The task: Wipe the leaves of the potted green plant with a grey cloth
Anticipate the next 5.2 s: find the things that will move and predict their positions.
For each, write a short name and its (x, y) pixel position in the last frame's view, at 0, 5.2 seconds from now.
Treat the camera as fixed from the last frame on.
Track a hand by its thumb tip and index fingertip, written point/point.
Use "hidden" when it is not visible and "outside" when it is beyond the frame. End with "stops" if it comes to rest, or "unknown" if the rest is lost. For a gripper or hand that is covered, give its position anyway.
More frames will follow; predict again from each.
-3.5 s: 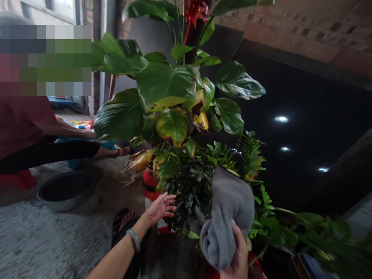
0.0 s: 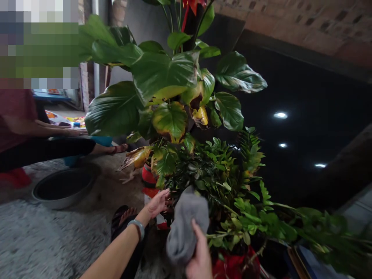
grey cloth: (187, 227) (211, 215)
left hand: (169, 189)/(174, 194) (177, 197)/(171, 198)
right hand: (192, 216)/(187, 217) (209, 213)/(214, 212)

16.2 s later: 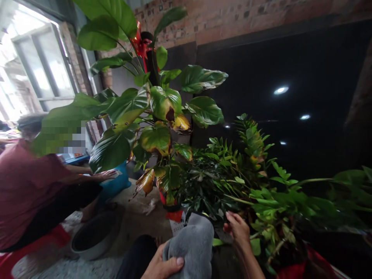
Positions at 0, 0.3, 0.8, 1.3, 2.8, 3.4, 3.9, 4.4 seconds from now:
grey cloth: (192, 248) (179, 209) (193, 204) (177, 187) (193, 202) (173, 178) (188, 188) (194, 191)
left hand: (179, 259)/(184, 243) (177, 198)/(176, 189) (190, 194)/(191, 184) (177, 180)/(175, 174) (191, 198)/(189, 186) (172, 174)/(168, 170) (187, 186)/(184, 177) (191, 188)/(190, 178)
right hand: (223, 210)/(227, 214) (223, 211)/(228, 208) (222, 216)/(224, 215) (221, 221)/(221, 220) (216, 234)/(211, 225) (224, 222)/(221, 222) (228, 217)/(220, 223) (229, 216)/(222, 224)

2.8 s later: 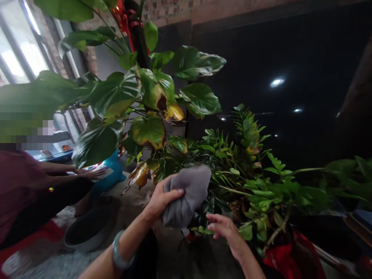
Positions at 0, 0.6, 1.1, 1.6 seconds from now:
grey cloth: (187, 195) (166, 172) (182, 182) (189, 184)
left hand: (185, 192)/(183, 179) (165, 168)/(161, 164) (181, 180)/(177, 170) (185, 182)/(184, 171)
right hand: (210, 225)/(205, 216) (218, 213)/(216, 213) (222, 209)/(214, 214) (223, 207)/(216, 214)

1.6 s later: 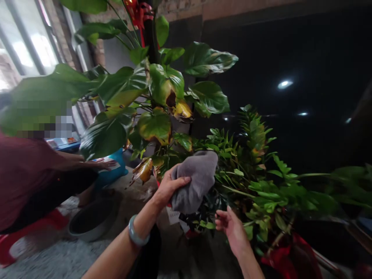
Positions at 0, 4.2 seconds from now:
left hand: (191, 179)/(190, 168) (204, 178)/(197, 173)
right hand: (227, 206)/(219, 212) (226, 192)/(225, 191)

